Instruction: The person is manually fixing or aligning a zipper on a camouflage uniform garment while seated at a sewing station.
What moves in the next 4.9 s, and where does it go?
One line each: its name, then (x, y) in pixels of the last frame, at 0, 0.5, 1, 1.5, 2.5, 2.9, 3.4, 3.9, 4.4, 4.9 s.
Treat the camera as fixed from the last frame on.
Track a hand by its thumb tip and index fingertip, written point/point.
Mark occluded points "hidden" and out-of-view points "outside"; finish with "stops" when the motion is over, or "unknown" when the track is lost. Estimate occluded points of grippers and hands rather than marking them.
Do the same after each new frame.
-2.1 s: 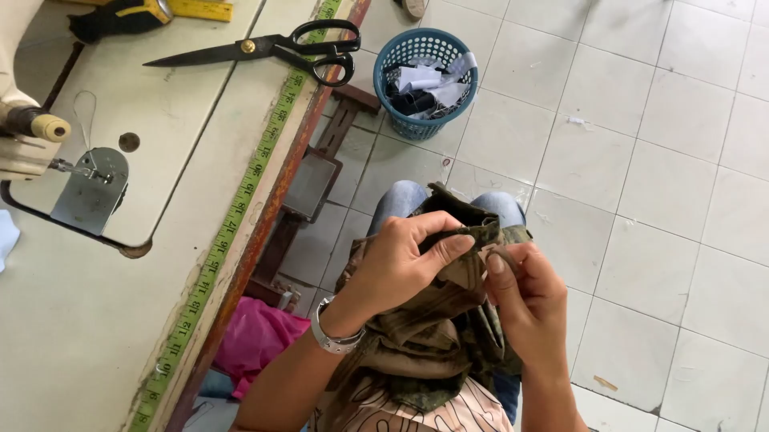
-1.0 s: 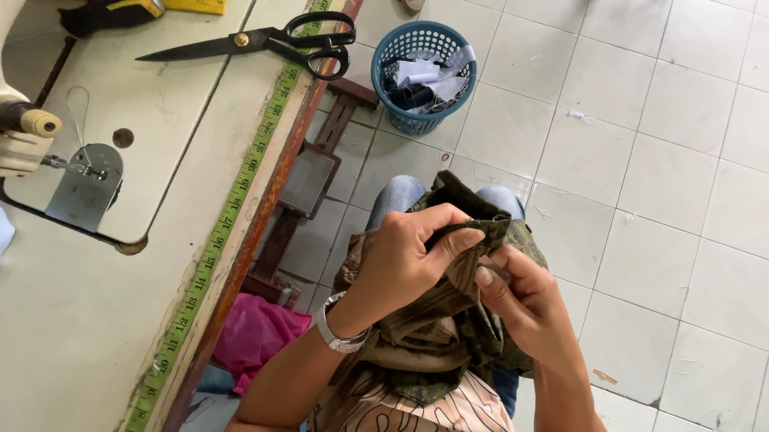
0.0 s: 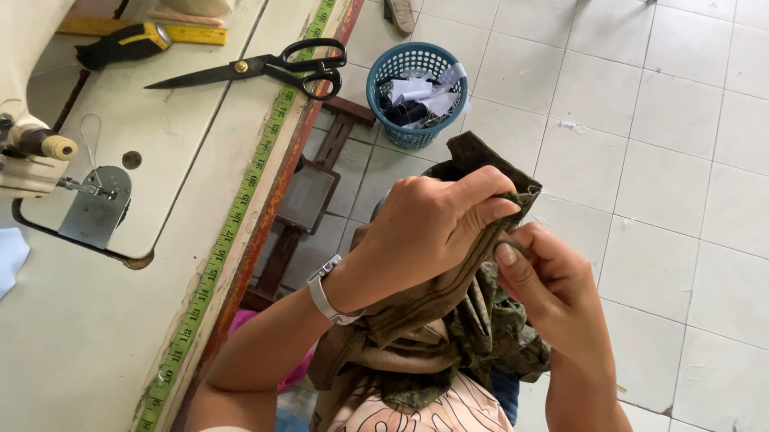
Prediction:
camouflage uniform garment: (447, 300) (448, 302) (451, 302) (449, 298) (418, 302) (417, 304) (409, 298) (408, 302) (411, 304) (423, 306)
metal razor blade: (514, 244) (506, 252) (519, 254) (500, 246) (462, 224) (459, 248) (463, 249) (449, 249) (438, 254) (446, 254)
left hand: (510, 207)/(496, 204) (508, 207)/(500, 203) (517, 201)/(509, 196) (516, 187)/(507, 185) (428, 229)/(431, 241) (422, 241)/(427, 235) (423, 249)/(404, 256) (400, 249)/(394, 266) (405, 250)/(401, 264) (420, 253)/(412, 267)
right hand: (505, 254)/(517, 278) (497, 262)/(508, 282) (504, 261)/(520, 284) (488, 254)/(494, 268) (459, 228)/(452, 243) (461, 252)/(453, 263) (468, 254)/(461, 267) (445, 254)/(453, 265) (442, 257)/(441, 267) (448, 259)/(449, 270)

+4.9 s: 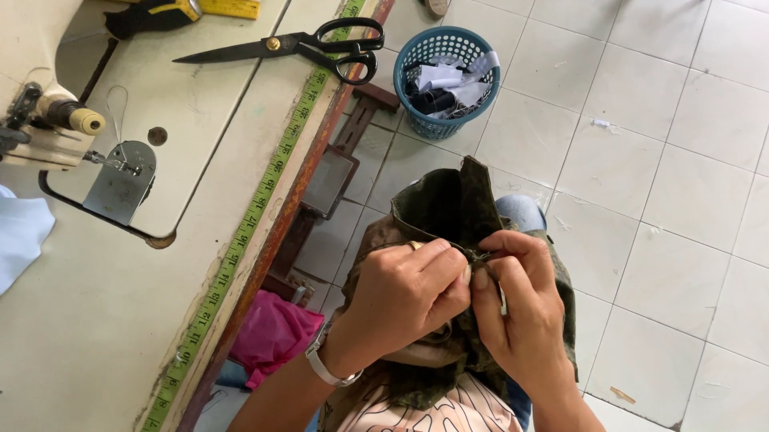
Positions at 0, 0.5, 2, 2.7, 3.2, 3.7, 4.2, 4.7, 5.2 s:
camouflage uniform garment: (457, 322) (467, 323) (467, 328) (468, 330) (461, 338) (462, 332) (462, 326) (467, 327) (471, 311)
metal razor blade: (484, 266) (492, 271) (499, 274) (497, 285) (491, 285) (492, 283) (487, 277) (499, 276) (502, 237)
left hand: (458, 265)/(448, 279) (463, 268)/(454, 282) (469, 274)/(461, 291) (467, 278)/(461, 296) (472, 281)/(462, 295) (464, 276)/(458, 290) (466, 269)/(457, 286) (462, 270)/(457, 286) (463, 253)/(453, 264)
right hand: (486, 272)/(485, 284) (495, 280)/(493, 289) (500, 279)/(498, 294) (500, 294)/(506, 312) (494, 296)/(497, 308) (497, 290)/(498, 311) (489, 284)/(492, 299) (500, 279)/(508, 301) (501, 238)/(501, 266)

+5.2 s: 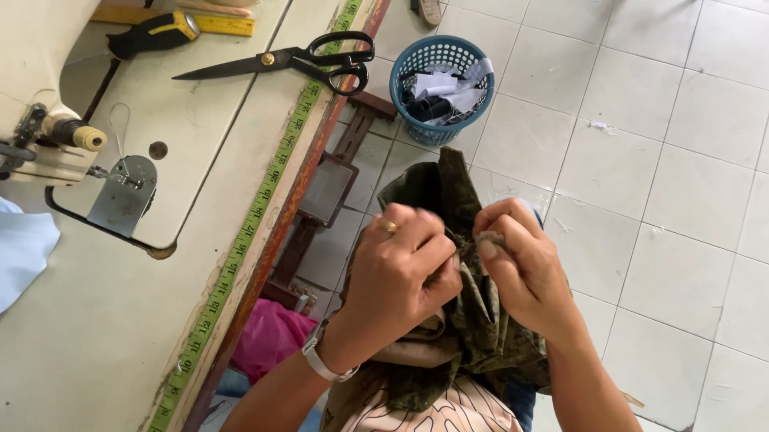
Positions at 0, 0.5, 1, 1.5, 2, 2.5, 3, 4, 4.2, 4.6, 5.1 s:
camouflage uniform garment: (459, 312) (446, 297) (448, 319) (447, 320) (446, 316) stops
metal razor blade: (489, 239) (476, 249) (465, 270) (460, 269) (506, 280) (467, 265) (455, 268) (450, 264) (455, 266) (460, 262) (454, 269)
left hand: (450, 255)/(441, 265) (436, 238)/(430, 250) (444, 261)/(439, 265) (442, 265)/(441, 265) (440, 257)/(439, 261) (436, 259)/(426, 270) (433, 261)/(423, 272) (432, 265)/(429, 271) (436, 266)/(430, 276) stops
right hand: (487, 240)/(489, 267) (480, 259)/(478, 254) (468, 277)/(472, 286) (462, 281)/(468, 284) (503, 284)/(497, 284) (467, 271)/(466, 278) (457, 274)/(460, 283) (453, 271)/(455, 270) (458, 274)/(461, 276) (466, 268)/(466, 274) (457, 278)/(459, 278)

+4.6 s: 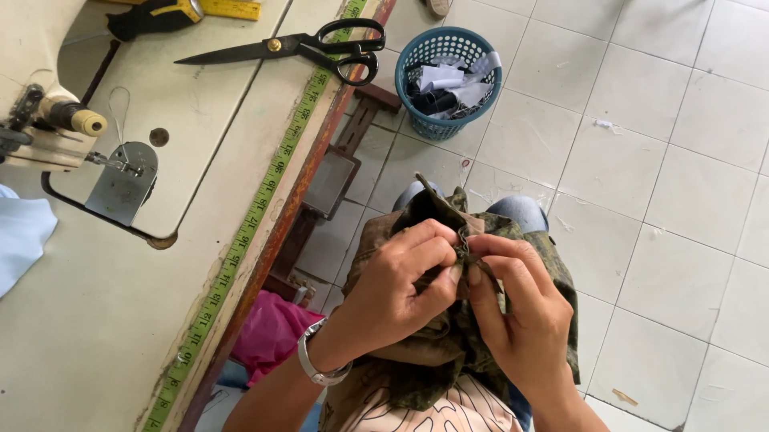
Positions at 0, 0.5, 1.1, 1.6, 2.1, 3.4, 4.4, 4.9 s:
metal razor blade: (475, 264) (468, 271) (469, 266) (473, 268) (467, 273) (471, 271) (484, 278) (484, 274)
left hand: (451, 267)/(443, 278) (452, 267)/(438, 281) (451, 276)/(443, 283) (451, 274)/(444, 284) (456, 277)/(445, 284) (438, 270)/(428, 280) (443, 273)/(436, 287) (442, 266)/(433, 273)
right hand: (482, 270)/(481, 277) (470, 280)/(472, 279) (475, 273)/(477, 273) (480, 278)/(482, 281) (473, 281)/(472, 284) (475, 276)/(475, 283) (483, 283)/(487, 298) (479, 277)/(481, 289)

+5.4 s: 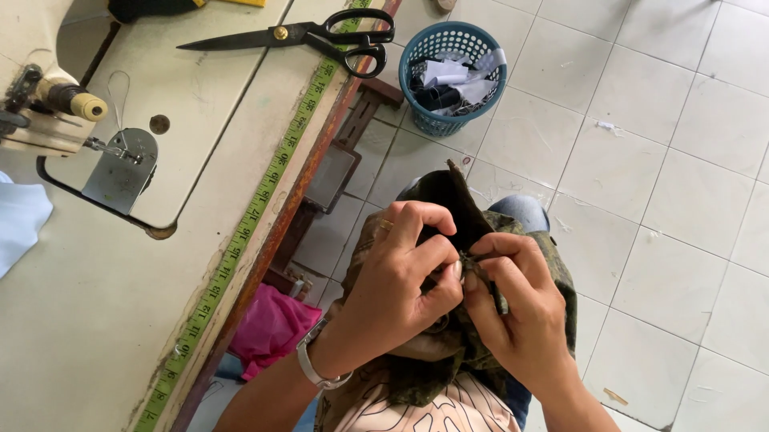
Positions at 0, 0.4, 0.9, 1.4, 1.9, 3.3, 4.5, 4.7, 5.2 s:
camouflage uniform garment: (457, 318) (455, 318) (452, 317) (450, 315) (444, 306) (338, 288) (297, 250) (308, 256) (318, 252)
metal razor blade: (473, 270) (467, 272) (466, 268) (468, 266) (484, 245) (338, 296) (313, 162) (282, 136) (306, 156)
left hand: (451, 266)/(444, 273) (450, 264)/(444, 275) (446, 264)/(440, 271) (447, 264)/(440, 271) (432, 241)/(427, 246) (193, 162)/(170, 179) (263, 196)/(241, 153) (285, 214)/(266, 166) (287, 185)/(270, 131)
right hand: (478, 277)/(480, 282) (469, 280)/(474, 285) (470, 275)/(473, 278) (471, 275)/(474, 278) (472, 250)/(476, 270) (335, 307)/(348, 309) (312, 162)/(317, 175) (280, 135)/(278, 146) (309, 161)/(317, 174)

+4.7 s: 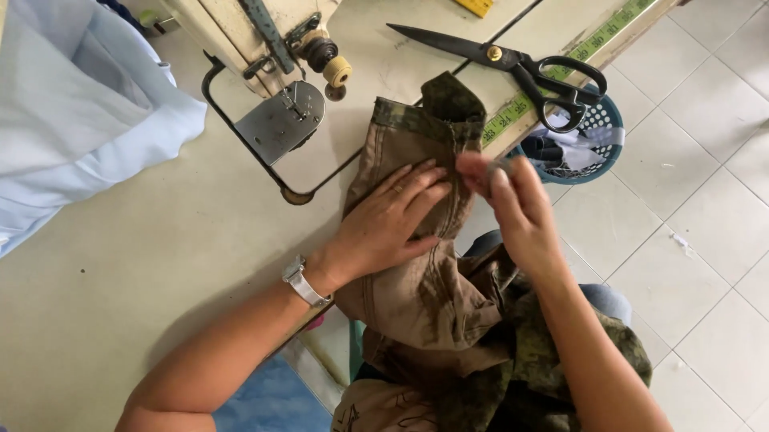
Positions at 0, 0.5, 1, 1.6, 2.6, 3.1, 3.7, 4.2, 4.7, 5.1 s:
camouflage uniform garment: (454, 294) (465, 294) (460, 284) (461, 287) (461, 292) (459, 295) (463, 300) (496, 337) (535, 379) (554, 386)
metal razor blade: (496, 172) (479, 188) (477, 175) (479, 167) (473, 181) (470, 190) (469, 191) (516, 336) outside hidden
left hand: (441, 239)/(452, 189) (453, 210)/(473, 156) (452, 218)/(467, 140) (444, 223)/(470, 146) (442, 229)/(466, 146) (443, 230)/(466, 144) (452, 221)/(469, 149) (460, 172)/(473, 124) (513, 210)/(528, 211) (645, 287)/(653, 290)
right hand: (497, 171)/(483, 178) (482, 195)/(478, 209) (476, 180)/(475, 195) (478, 174)/(478, 188) (468, 186)/(469, 198) (466, 195)/(466, 204) (465, 196)/(462, 202) (517, 343)/(529, 362) outside outside

